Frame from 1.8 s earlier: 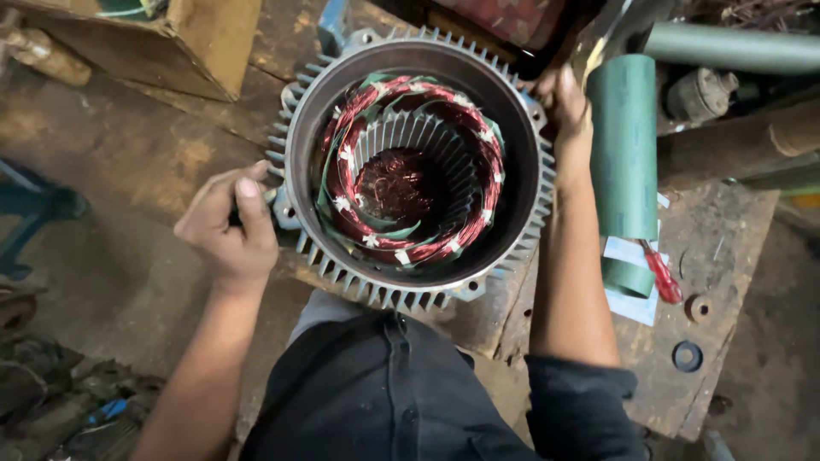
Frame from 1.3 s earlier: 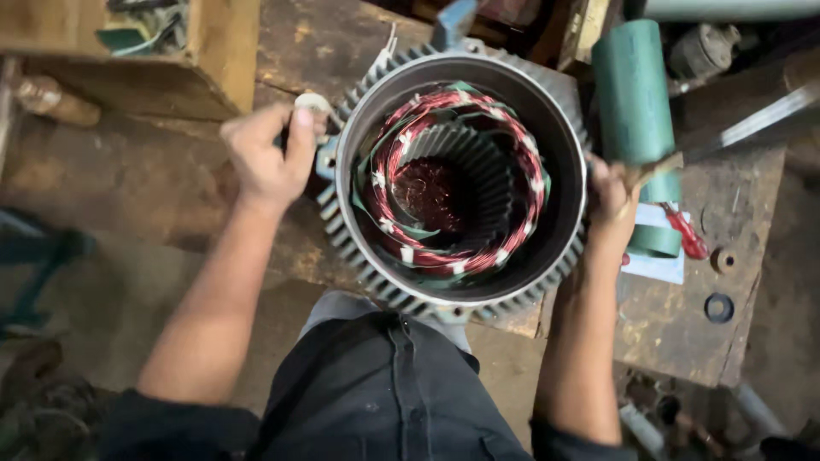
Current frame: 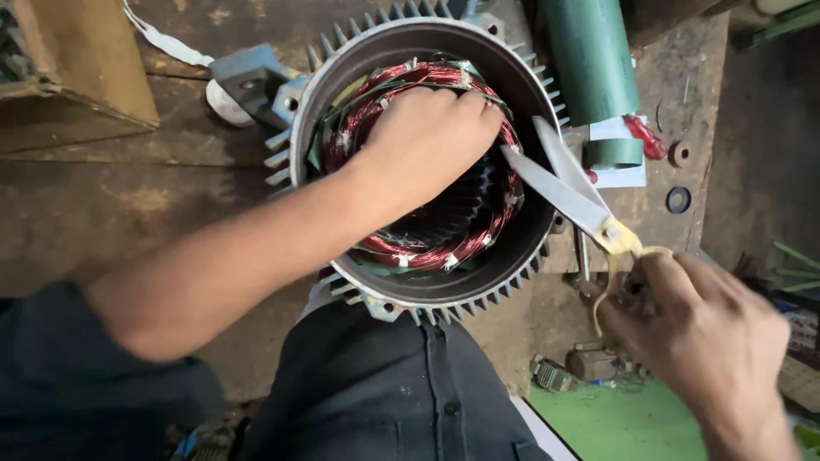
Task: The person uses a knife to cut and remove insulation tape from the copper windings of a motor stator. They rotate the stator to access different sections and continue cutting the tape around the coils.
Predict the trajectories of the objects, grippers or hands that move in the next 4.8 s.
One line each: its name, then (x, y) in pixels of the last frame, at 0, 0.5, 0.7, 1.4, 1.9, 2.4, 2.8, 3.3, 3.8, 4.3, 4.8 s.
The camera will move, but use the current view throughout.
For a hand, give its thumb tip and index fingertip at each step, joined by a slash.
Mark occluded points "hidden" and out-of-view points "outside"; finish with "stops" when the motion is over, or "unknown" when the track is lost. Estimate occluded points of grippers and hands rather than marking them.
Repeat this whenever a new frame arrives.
large brass-handled scissors: (607, 230) (578, 175) (562, 157) (514, 147) (661, 230) (603, 283) (609, 231) (582, 157) (567, 106) (537, 98) (502, 91)
left hand: (474, 132)/(477, 124) (468, 123)/(475, 125) (472, 121)/(477, 124) (469, 121)/(474, 119) (476, 97)/(539, 51) (481, 99)/(548, 75) (440, 97)/(481, 5) (437, 100)/(436, 99) (438, 105)/(437, 111) (438, 104)/(437, 108) (445, 110)/(449, 106)
right hand: (614, 298)/(649, 284) (659, 223)/(665, 221) (653, 194)/(660, 197) (570, 163)/(576, 166) (650, 271)/(681, 267) (581, 312)/(597, 328) (589, 279)/(601, 282) (605, 216)/(636, 172) (628, 113)/(649, 98) (616, 92)/(636, 92) (563, 74)/(588, 75)

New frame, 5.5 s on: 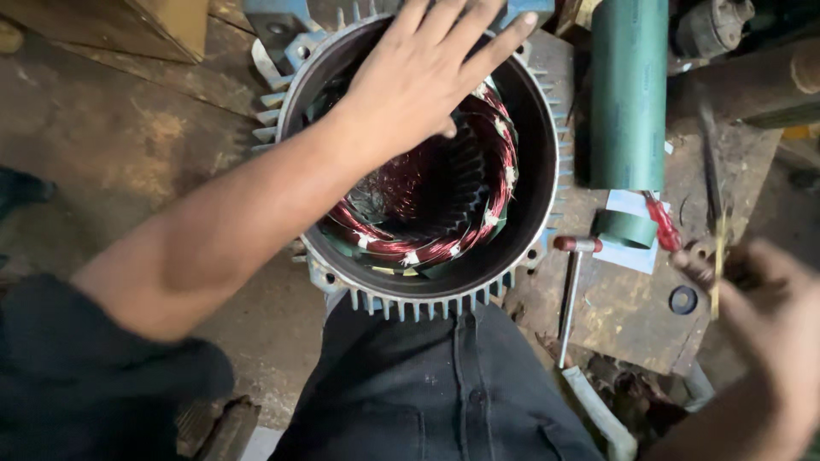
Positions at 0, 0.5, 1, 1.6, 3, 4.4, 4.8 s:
finned motor stator with copper windings: (418, 156) (415, 161) (415, 158) (416, 155) (426, 168) (446, 165) (439, 154)
large brass-handled scissors: (719, 224) (590, 273) (544, 263) (531, 264) (571, 303) (643, 27) (668, 145)
right hand: (679, 263)/(697, 271) (570, 301)/(577, 320) (528, 287)/(544, 309) (518, 284)/(530, 302) (538, 341)/(527, 289) (580, 57)/(574, 37) (624, 133)/(623, 145)

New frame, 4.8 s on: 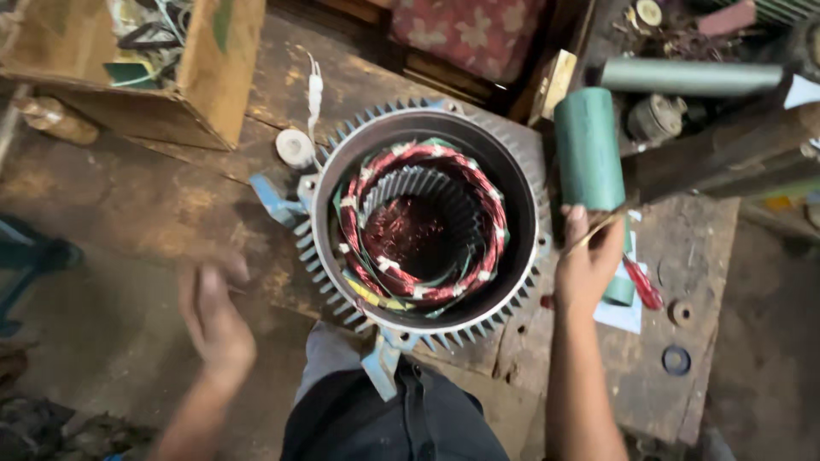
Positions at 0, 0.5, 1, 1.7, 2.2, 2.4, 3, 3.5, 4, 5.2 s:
finned motor stator with copper windings: (425, 223) (425, 225) (427, 222) (440, 239) (440, 239) (440, 239) (440, 239) (440, 239) (440, 239) (450, 245)
large brass-handled scissors: (615, 215) (597, 349) (611, 268) (662, 333) (558, 392) (559, 374) (562, 295) (531, 261) (538, 258) outside
right hand: (577, 206)/(581, 216) (561, 306)/(557, 289) (569, 245)/(558, 239) (615, 368)/(612, 369) (525, 446)/(572, 455) (541, 436)/(574, 439) (597, 359)/(609, 346) (573, 305)/(583, 303) (597, 298)/(601, 294) outside

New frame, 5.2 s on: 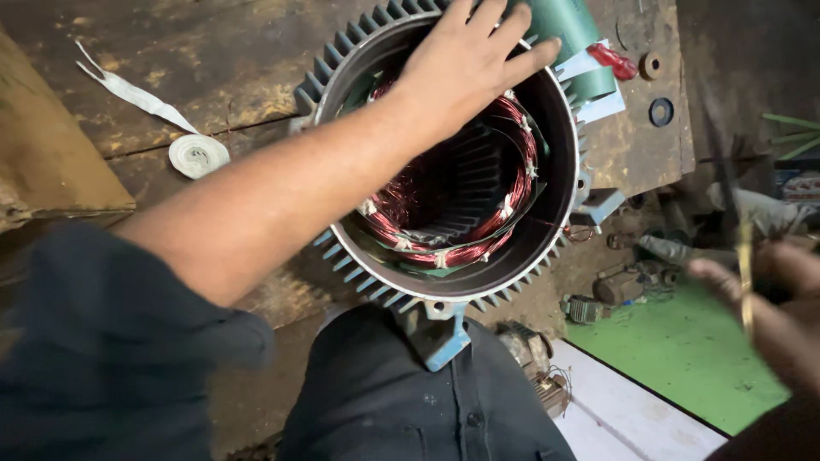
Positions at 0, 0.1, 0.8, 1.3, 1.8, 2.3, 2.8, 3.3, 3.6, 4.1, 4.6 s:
large brass-handled scissors: (743, 230) (686, 265) (634, 281) (640, 307) (663, 322) (627, 275) (603, 207) (562, 171) (555, 164) stops
left hand: (500, 68)/(562, 30) (473, 94)/(548, 46) (471, 124)/(549, 47) (497, 119)/(503, 115) (491, 139)/(506, 135) (485, 131)/(486, 133) (492, 129)/(489, 131) (500, 126)/(499, 130) (508, 125)/(505, 129) (486, 128)/(494, 130) (477, 126)/(487, 125)
right hand: (678, 278)/(706, 280) (656, 300)/(685, 306) (599, 310)/(618, 323) (609, 359)/(631, 363) (631, 374)/(651, 377) (615, 332)/(670, 323) (632, 287)/(667, 258) (653, 200)/(656, 211) (642, 184)/(652, 215) (632, 193)/(647, 215) (631, 186)/(638, 202)

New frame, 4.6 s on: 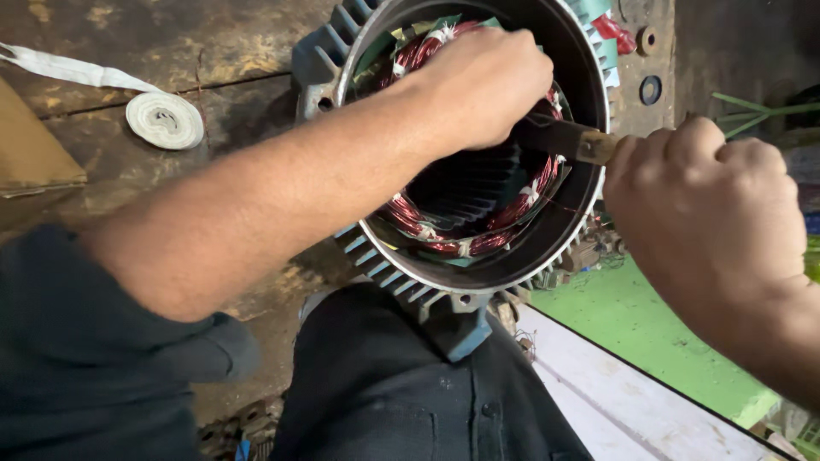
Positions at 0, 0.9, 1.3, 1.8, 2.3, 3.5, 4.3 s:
finned motor stator with copper windings: (466, 138) (465, 134) (462, 134) (459, 132) (498, 145) (474, 142) (474, 142)
large brass-handled scissors: (589, 146) (715, 264) (609, 269) (560, 217) (528, 187) hidden hidden
left hand: (495, 98)/(506, 97) (572, 97)/(617, 92) (572, 89)/(603, 104) (529, 231)/(507, 183) (470, 250)/(462, 209) (521, 224)/(484, 214) (498, 222)/(487, 204)
right hand: (667, 173)/(675, 191) (683, 294)/(697, 308) (594, 300)/(623, 313) (552, 241)/(571, 245) (537, 180)/(544, 164) (556, 184)/(521, 159) (555, 193)/(520, 166)

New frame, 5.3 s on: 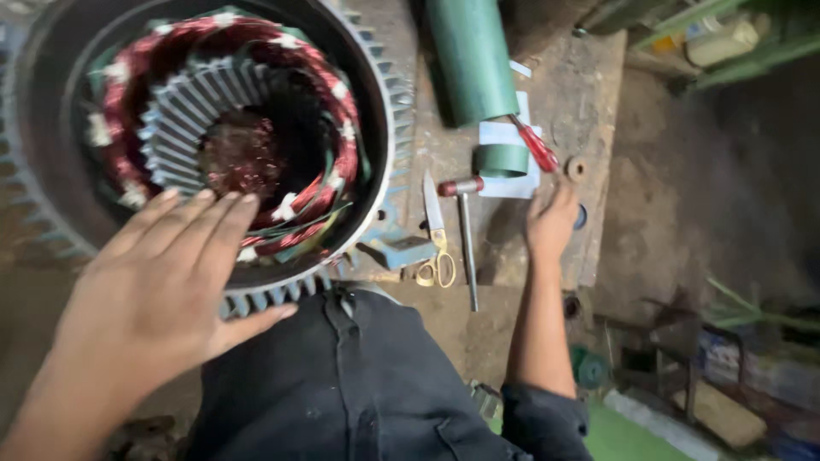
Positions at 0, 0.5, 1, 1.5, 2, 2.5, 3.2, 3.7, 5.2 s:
red-handled screwdriver: (534, 143) (545, 157) (498, 203) (324, 369) (298, 402) (263, 375) (341, 357) (293, 357) hidden
left hand: (291, 313)/(243, 196) (273, 327)/(220, 200) (227, 292)/(221, 212) (227, 284)/(220, 215) (224, 271)/(216, 219) (221, 268)/(215, 215) (223, 269)/(218, 217) (222, 268)/(218, 219) (119, 224)/(109, 173)
right hand: (534, 182)/(561, 161) (542, 160)/(561, 157) unknown

